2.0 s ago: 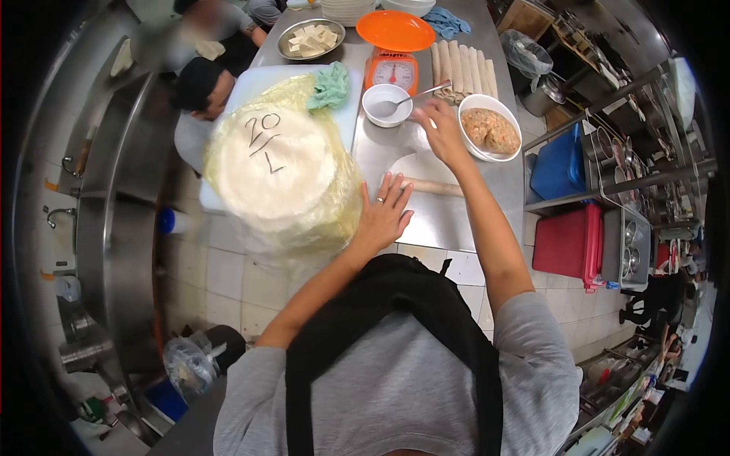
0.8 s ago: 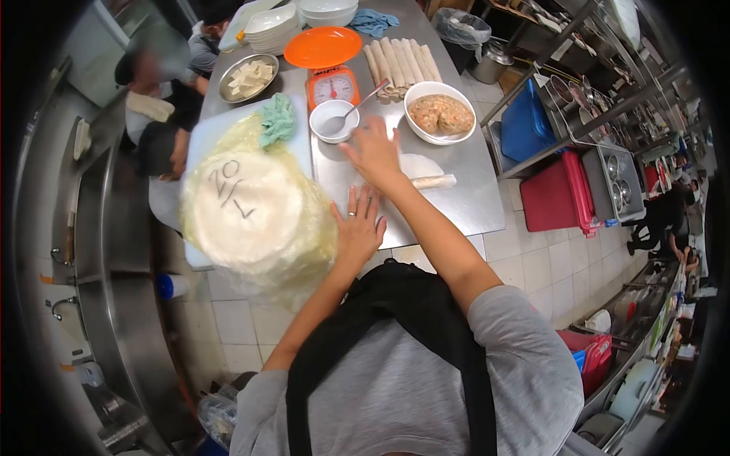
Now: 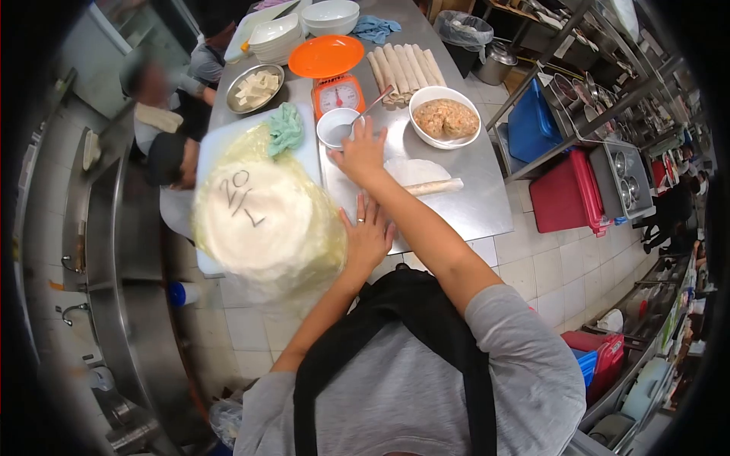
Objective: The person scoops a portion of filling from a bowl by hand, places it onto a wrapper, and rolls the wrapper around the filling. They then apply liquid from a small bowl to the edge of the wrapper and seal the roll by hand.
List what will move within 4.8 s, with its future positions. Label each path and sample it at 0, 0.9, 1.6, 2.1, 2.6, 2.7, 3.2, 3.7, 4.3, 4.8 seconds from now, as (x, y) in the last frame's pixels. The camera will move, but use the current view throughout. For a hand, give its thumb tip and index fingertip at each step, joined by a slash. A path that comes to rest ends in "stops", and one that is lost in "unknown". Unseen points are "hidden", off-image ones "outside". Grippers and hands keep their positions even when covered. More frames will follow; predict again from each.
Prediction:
filled spring roll: (415, 189) (405, 192) (404, 193) (400, 192) (413, 192) (414, 191) (410, 189) (404, 176) (402, 163) (408, 179)
left hand: (390, 226)/(382, 201) (392, 223)/(385, 197) (387, 229)/(380, 202) (392, 224)/(381, 197) (418, 219)/(412, 196) (408, 205)/(408, 188) (397, 191)/(403, 182) (386, 181)/(395, 169) (389, 171)/(388, 163) (393, 189)/(395, 169)
right hand: (330, 151)/(344, 138) (426, 167)/(437, 166) (423, 173)/(433, 179) (347, 149)/(354, 133) (468, 179)/(444, 176) (470, 173)/(450, 173) (422, 193)/(409, 172) (416, 183)/(398, 162) (417, 165)/(402, 146) (418, 184)/(398, 163)

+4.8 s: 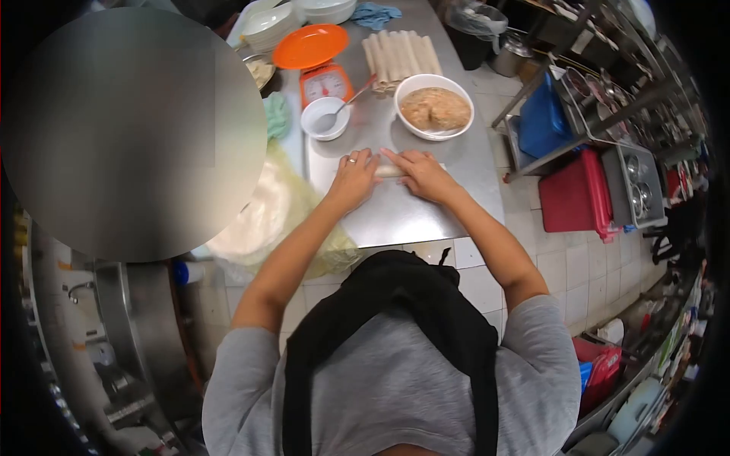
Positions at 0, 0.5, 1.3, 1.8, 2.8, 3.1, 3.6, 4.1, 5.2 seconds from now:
filled spring roll: (388, 171) (417, 207) (389, 223) (347, 209) (328, 209) (356, 219) (409, 240) (356, 191) hidden
left hand: (372, 181)/(375, 161) (382, 220)/(393, 207) (398, 194)/(394, 182) (367, 194)/(366, 196) (351, 199)/(350, 194) (369, 195)/(361, 184) (424, 222)/(422, 223) (384, 171)/(380, 165) (394, 212)/(396, 200)
right hand: (399, 177)/(377, 155) (460, 198)/(414, 167) (390, 210)/(390, 187) (340, 125)/(345, 116) (323, 196)/(332, 169) (354, 191)/(363, 180) (414, 219)/(410, 193) (363, 191)/(372, 174) (388, 214)/(375, 190)

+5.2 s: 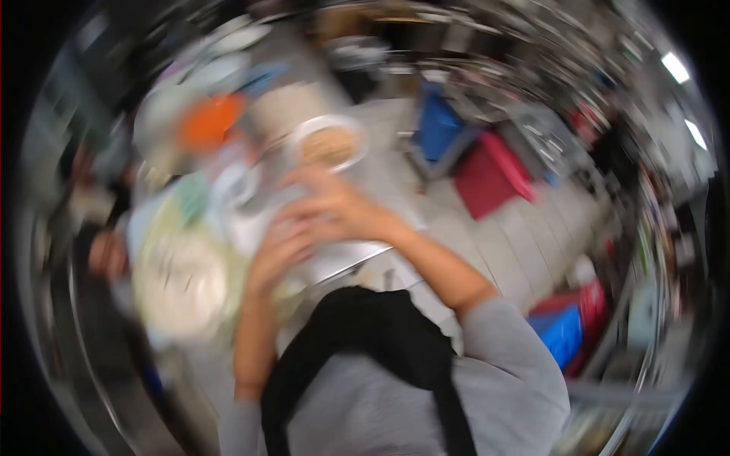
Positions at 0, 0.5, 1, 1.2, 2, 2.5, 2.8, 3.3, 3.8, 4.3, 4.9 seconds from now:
filled spring roll: hidden (323, 243) (302, 262) (292, 274) (266, 211) (261, 213) (256, 219) (224, 258) (225, 249) (241, 223) (253, 200)
left hand: (313, 235)/(311, 224) (326, 221)/(322, 210) (319, 255)/(319, 233) (316, 263)/(316, 244) (309, 238)/(262, 209) (296, 213)/(290, 205) (284, 208)/(280, 203) (228, 233)/(230, 230) (231, 223)/(233, 227) (251, 213)/(248, 209) (281, 188)/(266, 183)
right hand: (306, 234)/(289, 217) (328, 225)/(323, 208) (312, 247)/(303, 230) (305, 233)/(296, 222) (227, 223)/(226, 160) (258, 206)/(240, 162) (255, 216)/(243, 206) (250, 201)/(246, 188) (233, 191)/(235, 185) (235, 219)/(234, 201) (249, 189)/(250, 176)

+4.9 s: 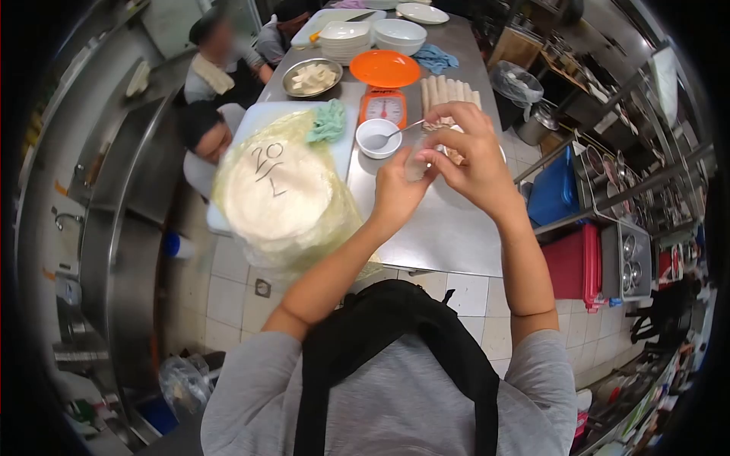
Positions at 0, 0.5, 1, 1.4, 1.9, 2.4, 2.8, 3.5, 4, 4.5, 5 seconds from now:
filled spring roll: (415, 166) (441, 175) (435, 223) (435, 235) (435, 179) (442, 209) (446, 234) (426, 207) (414, 212) (374, 224) (304, 238)
left hand: (439, 171)/(427, 159) (460, 180)/(457, 170) (469, 227)/(462, 226) (449, 234)/(444, 242) (462, 184)/(450, 176) (433, 189)/(427, 162) (454, 208)/(447, 196) (410, 161)/(409, 164) (398, 200)/(394, 174) (357, 222)/(344, 187) (286, 231)/(271, 203)
right hand: (427, 157)/(436, 147) (456, 177)/(462, 162) (461, 209)/(462, 193) (464, 212)/(461, 192) (475, 195)/(485, 177) (452, 188)/(460, 176) (458, 212)/(467, 201) (419, 238)/(449, 204) (427, 246)/(440, 210) (394, 240)/(398, 211) (386, 180)/(390, 163)

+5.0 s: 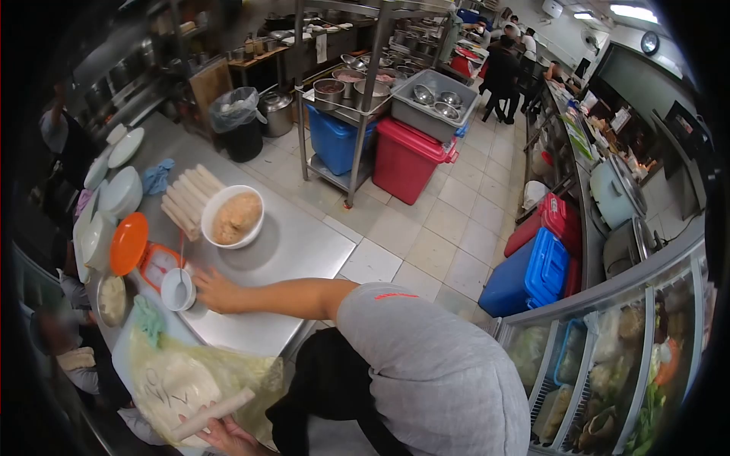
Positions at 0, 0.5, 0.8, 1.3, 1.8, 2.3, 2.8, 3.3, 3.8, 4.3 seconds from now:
filled spring roll: (213, 414) (205, 416) (191, 408) (182, 385) (187, 360) (188, 292) (191, 131) (204, 176) stops
left hand: (206, 420)/(182, 414) (207, 420)/(183, 415) (194, 406)/(177, 397) (191, 380)/(174, 367) (198, 356)/(174, 344) (189, 278)/(143, 261) (227, 376)/(198, 367) (262, 417)/(248, 415) (282, 414)/(277, 412) (199, 441)/(190, 438)
right hand: (212, 308)/(200, 295) (200, 299)/(193, 287) (193, 305)/(185, 296) (201, 382)/(179, 371) (221, 363)/(198, 331) (219, 313)/(202, 270) (193, 142)/(199, 113) (207, 185)/(205, 169) (253, 390)/(254, 391) (200, 410)/(201, 412)

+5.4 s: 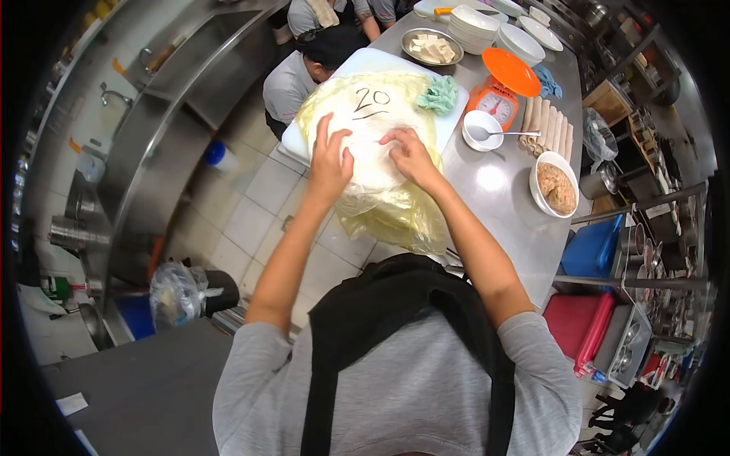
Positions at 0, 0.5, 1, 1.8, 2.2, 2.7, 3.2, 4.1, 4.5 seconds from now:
thin round wrapper: (365, 144) (368, 145) (368, 146) (397, 133) (515, 210) (486, 215) (500, 226) stops
plastic bag of wrappers marked 20/L: (367, 128) (368, 127) (368, 125) (390, 146) stops
left hand: (352, 153)/(353, 136) (363, 173)/(363, 166) (357, 174)/(355, 168) (396, 56)/(394, 53) (495, 192)/(512, 194) (467, 215)/(481, 195) (465, 205)/(460, 188) (461, 199)/(468, 188) (453, 179)/(454, 172)
right hand: (395, 152)/(385, 144) (388, 172)/(386, 164) (383, 168)/(381, 161) (429, 91)/(433, 70) (548, 226)/(548, 215) (533, 237)/(535, 234) (534, 248)/(537, 243) (524, 251)/(527, 242) (527, 253)/(526, 243)

